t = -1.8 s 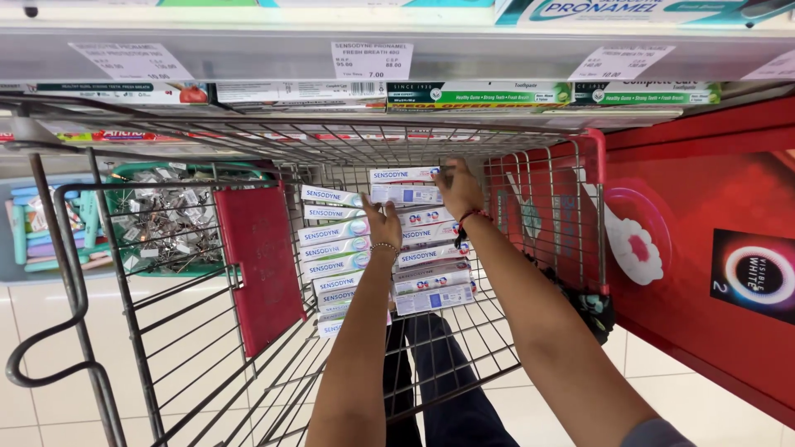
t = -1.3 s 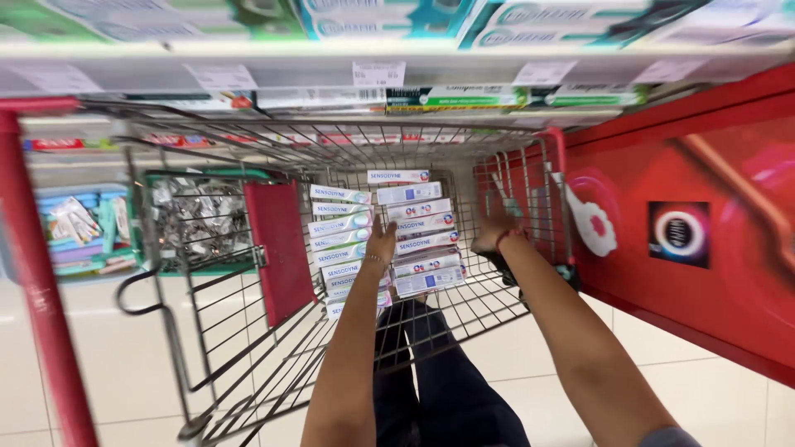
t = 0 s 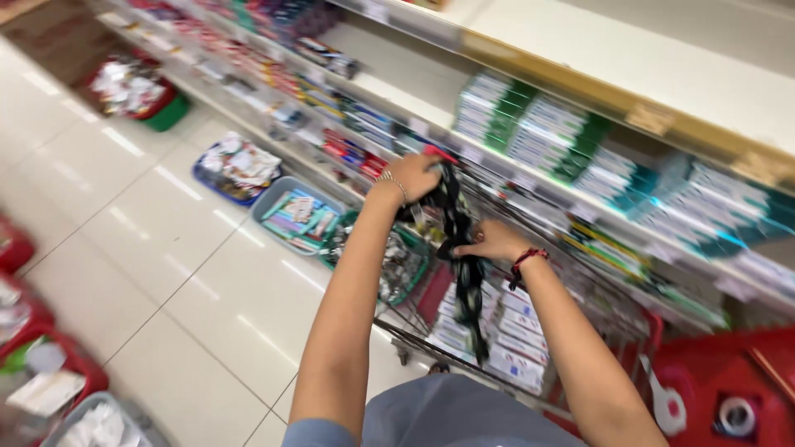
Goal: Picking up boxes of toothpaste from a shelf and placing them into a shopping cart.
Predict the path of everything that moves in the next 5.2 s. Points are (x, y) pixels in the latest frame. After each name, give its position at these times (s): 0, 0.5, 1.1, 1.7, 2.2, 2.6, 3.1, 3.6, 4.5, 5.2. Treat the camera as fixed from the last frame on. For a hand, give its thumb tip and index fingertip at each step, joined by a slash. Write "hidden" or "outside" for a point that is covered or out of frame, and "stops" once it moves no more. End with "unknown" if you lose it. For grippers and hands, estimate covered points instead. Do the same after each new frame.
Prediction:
black patterned cloth: (457, 248) (403, 217) (436, 230) stops
pair of white Sensodyne boxes: hidden hidden outside outside outside outside (573, 357) (572, 352) (659, 373) (659, 373)
left hand: (438, 179)/(440, 164) (387, 211)/(367, 200) outside outside outside (768, 276)/(780, 238) (567, 355)/(561, 325) (580, 332)/(597, 314) outside outside
right hand: (457, 255)/(467, 224) (412, 238)/(405, 231) outside outside outside outside (603, 369)/(614, 368) (572, 373)/(567, 375) outside outside

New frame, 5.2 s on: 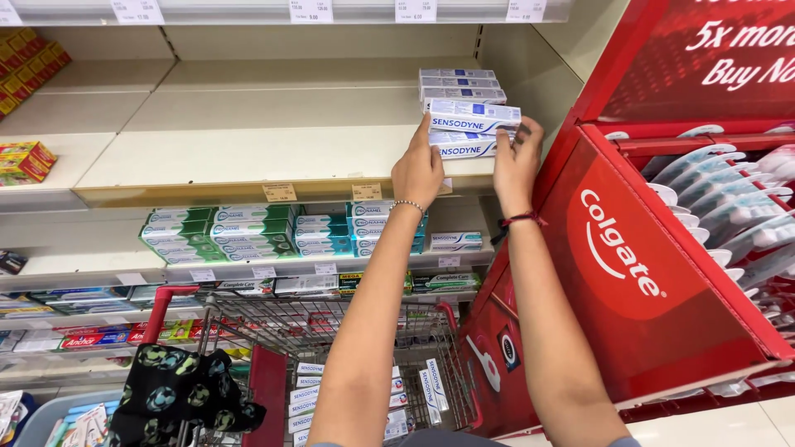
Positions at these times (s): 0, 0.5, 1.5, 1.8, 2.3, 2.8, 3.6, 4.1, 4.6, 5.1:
pair of white Sensodyne boxes: (472, 128) (425, 209) (427, 377) (424, 368) (426, 365) (426, 365) (426, 365) (426, 365) hidden hidden
pair of white Sensodyne boxes: (463, 97) (463, 97) (463, 97) (463, 97) (463, 97) (463, 97) (448, 102) (413, 245) (432, 377) (438, 376)
left hand: (433, 150)/(425, 114) (391, 216)/(379, 192) (426, 424)/(425, 410) (424, 411)/(419, 391) (410, 351)/(413, 336) (426, 145)/(435, 125) (425, 107)/(409, 82) (407, 256)/(394, 238) (427, 414)/(430, 396) (437, 419)/(432, 396)
right hand: (502, 131)/(521, 119) (470, 220)/(475, 217) (432, 399)/(449, 386) (439, 406)/(439, 379) (438, 322)/(433, 315) (489, 125)/(487, 107) (479, 123)/(480, 102) (428, 277)/(434, 252) (438, 399)/(440, 391) (456, 416)/(451, 395)

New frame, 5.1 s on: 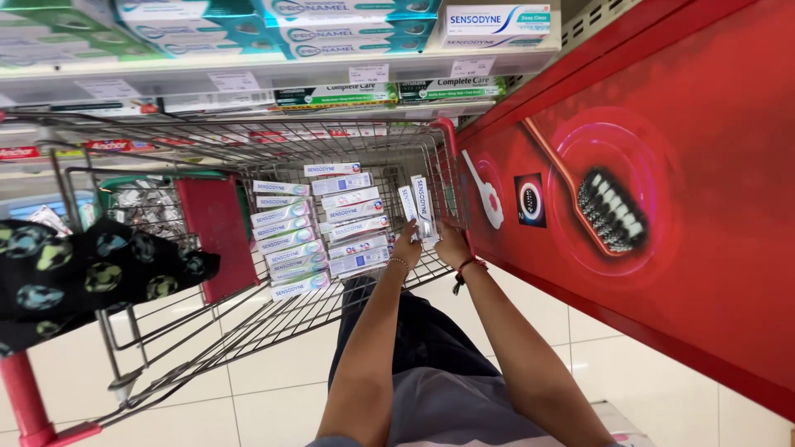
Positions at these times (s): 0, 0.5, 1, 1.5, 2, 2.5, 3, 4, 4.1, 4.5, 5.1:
pair of white Sensodyne boxes: (422, 207) (420, 296) (420, 296) (420, 296) (420, 296) (420, 296) hidden hidden hidden hidden hidden
pair of white Sensodyne boxes: hidden hidden hidden hidden hidden hidden (399, 205) (424, 197) (425, 197) (417, 208) (417, 208)
left hand: (417, 241)/(413, 218) (407, 127)/(426, 94) outside outside outside outside (401, 185)/(380, 168) (414, 227)/(408, 204) (413, 226)/(409, 204) (397, 129)/(405, 113) outside
right hand: (439, 242)/(435, 221) (487, 77)/(485, 59) outside outside outside (439, 69)/(505, 11) (402, 231)/(421, 184) (448, 215)/(441, 202) (448, 213)/(440, 200) (456, 110)/(456, 96) outside

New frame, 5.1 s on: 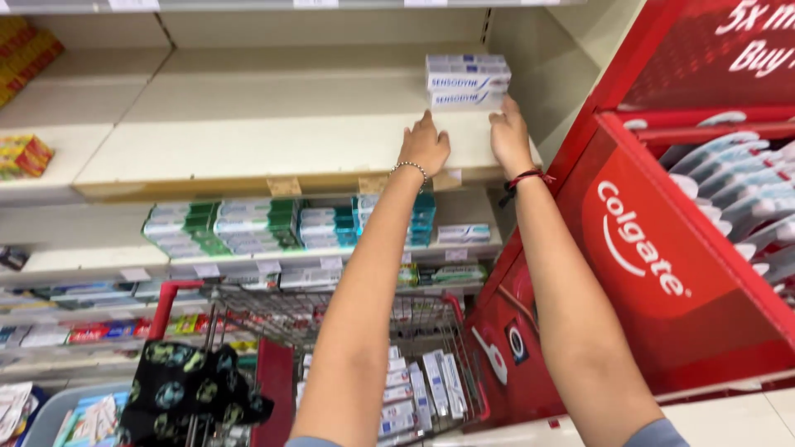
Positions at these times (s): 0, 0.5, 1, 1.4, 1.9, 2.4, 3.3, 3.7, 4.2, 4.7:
pair of white Sensodyne boxes: (467, 87) (471, 101) (463, 91) (427, 206) (412, 350) (428, 390) (423, 388) (423, 388) hidden hidden
pair of white Sensodyne boxes: (465, 60) (465, 60) (465, 60) (465, 60) (465, 60) (465, 60) (465, 60) (465, 60) (465, 60) (444, 90)
left hand: (443, 133)/(424, 109) (444, 119)/(424, 89) (436, 107)/(419, 83) (395, 213)/(376, 187) (400, 351)/(380, 345) (426, 382)/(416, 363) (417, 245)/(428, 230) (445, 122)/(423, 96) (437, 115)/(410, 76) (427, 107)/(407, 79)
right hand: (494, 113)/(503, 93) (501, 113)/(513, 96) (507, 92)/(513, 81) (473, 221)/(489, 206) (444, 366)/(451, 358) (447, 407)/(444, 413) (460, 233)/(447, 239) (510, 90)/(504, 82) (500, 98)/(515, 78) (484, 99)/(489, 84)

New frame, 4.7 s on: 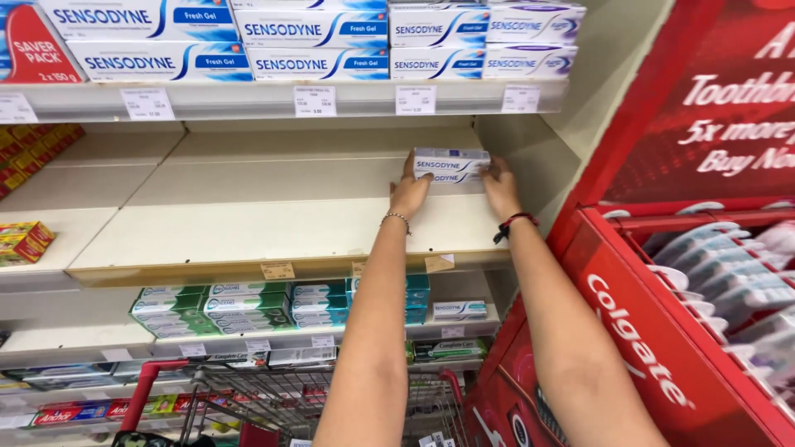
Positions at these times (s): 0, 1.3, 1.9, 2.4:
pair of white Sensodyne boxes: (450, 166) outside outside outside
left hand: (430, 176)/(410, 149) outside outside outside
right hand: (484, 168)/(489, 153) outside outside outside

